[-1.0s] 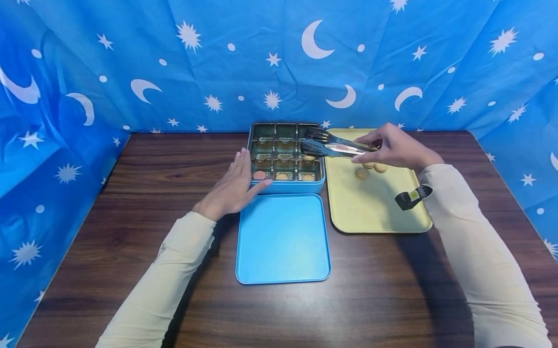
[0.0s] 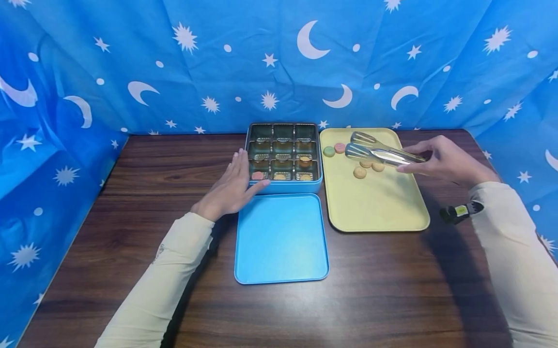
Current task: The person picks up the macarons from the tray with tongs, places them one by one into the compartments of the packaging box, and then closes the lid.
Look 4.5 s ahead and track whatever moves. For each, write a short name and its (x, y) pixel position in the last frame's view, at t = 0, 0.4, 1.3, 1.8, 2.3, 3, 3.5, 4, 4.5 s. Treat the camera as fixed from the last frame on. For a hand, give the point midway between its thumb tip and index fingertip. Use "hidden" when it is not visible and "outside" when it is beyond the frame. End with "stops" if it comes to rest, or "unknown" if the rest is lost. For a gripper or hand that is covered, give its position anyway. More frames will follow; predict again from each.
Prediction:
metal tongs: (385, 153) (401, 163) (406, 168) (406, 169) (406, 170) (406, 169) (407, 164) (405, 159) (388, 149)
yellow macaron: (378, 166) (378, 166) (378, 166) (378, 166) (379, 164) (379, 162) (380, 157) (377, 152) (359, 144)
right hand: (384, 163) (400, 173) (403, 177) (403, 179) (402, 181) (405, 179) (405, 175) (403, 170) (386, 161)

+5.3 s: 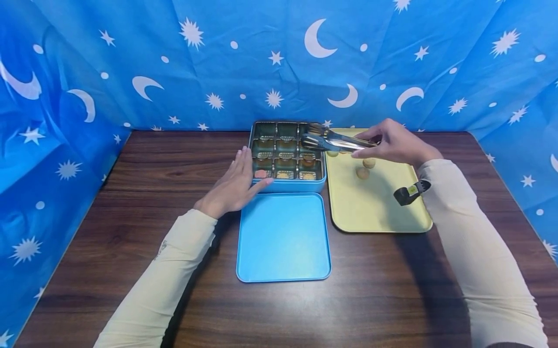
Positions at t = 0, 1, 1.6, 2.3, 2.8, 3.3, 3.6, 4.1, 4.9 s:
metal tongs: (341, 142) (317, 145) (359, 149) (394, 159) (396, 162) (397, 165) (397, 166) (396, 166) (396, 158)
yellow macaron: (311, 139) (287, 156) stops
right hand: (339, 150) (317, 152) (356, 159) (391, 169) (394, 173) (394, 176) (393, 177) (393, 177) (392, 168)

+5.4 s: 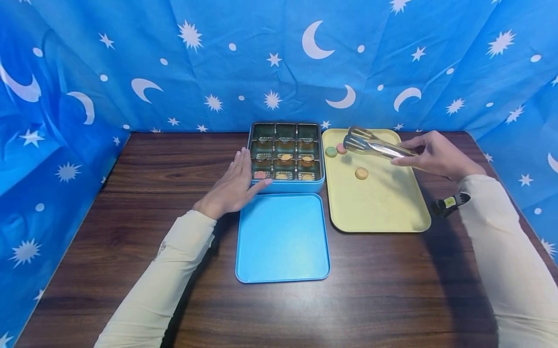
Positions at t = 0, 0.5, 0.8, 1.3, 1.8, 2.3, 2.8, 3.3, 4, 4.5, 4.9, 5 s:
metal tongs: (382, 147) (362, 139) (348, 135) (318, 137) (296, 142) (293, 143) (303, 141) (331, 142) (375, 155) (388, 169) (390, 173) (391, 174)
yellow macaron: (352, 141) (333, 136) (320, 132) (289, 135) (268, 139) (261, 157) stops
right hand: (380, 156) (360, 148) (346, 144) (315, 144) (294, 148) (290, 149) (302, 147) (330, 150) (373, 166) (385, 179) (388, 182) (388, 183)

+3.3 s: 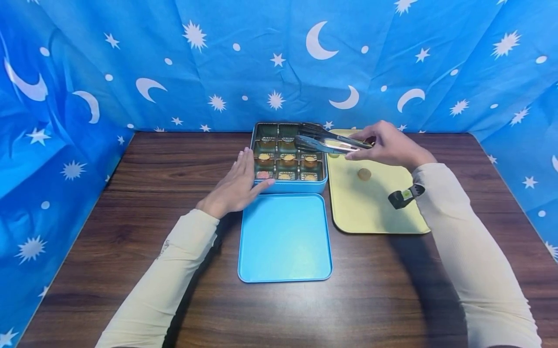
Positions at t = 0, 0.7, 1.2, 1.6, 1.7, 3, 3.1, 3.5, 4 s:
metal tongs: (334, 142) (378, 156) (391, 170) (393, 174) (393, 175) (393, 177) (393, 177) (393, 172) (391, 161)
yellow macaron: (364, 174) (364, 174) (364, 174) (364, 174) (364, 174) (365, 172) (365, 172) (365, 168) (362, 155)
right hand: (333, 150) (376, 167) (388, 180) (390, 183) (391, 184) (389, 187) (389, 187) (390, 183) (388, 171)

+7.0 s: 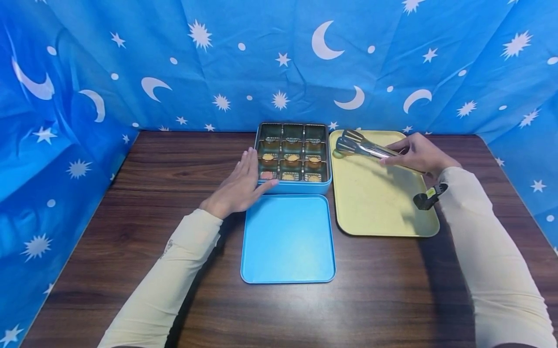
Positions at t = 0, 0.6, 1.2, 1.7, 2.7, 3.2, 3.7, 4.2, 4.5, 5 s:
metal tongs: (374, 150) (373, 151) (376, 148) (377, 142) (354, 131) (345, 130) (365, 134) (381, 148) (381, 151) (380, 152)
yellow macaron: (344, 148) (344, 147) (348, 144) (350, 137) (326, 126) (313, 141) stops
right hand: (368, 156) (366, 158) (371, 156) (372, 151) (349, 140) (342, 139) (360, 142) (375, 155) (376, 159) (373, 160)

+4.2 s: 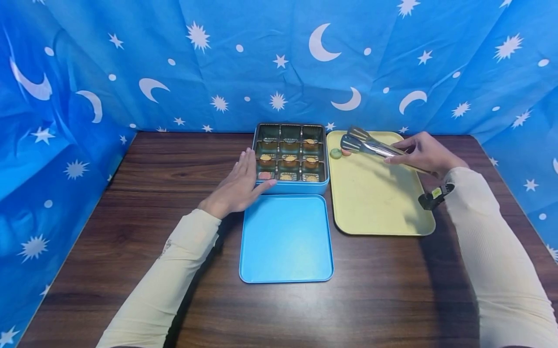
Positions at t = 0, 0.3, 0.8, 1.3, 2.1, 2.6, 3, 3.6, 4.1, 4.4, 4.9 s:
metal tongs: (378, 148) (377, 152) (377, 152) (376, 153) (378, 152) (381, 146) (376, 138) (350, 128) (324, 129) (317, 130) (328, 129)
pink macaron: (346, 151) (346, 151) (346, 151) (346, 151) (351, 148) (352, 140) (348, 132) (323, 124) (297, 126) (289, 140) (289, 140)
right hand: (372, 156) (373, 159) (370, 160) (370, 161) (372, 161) (375, 154) (371, 146) (346, 137) (321, 138) (316, 139) (328, 138)

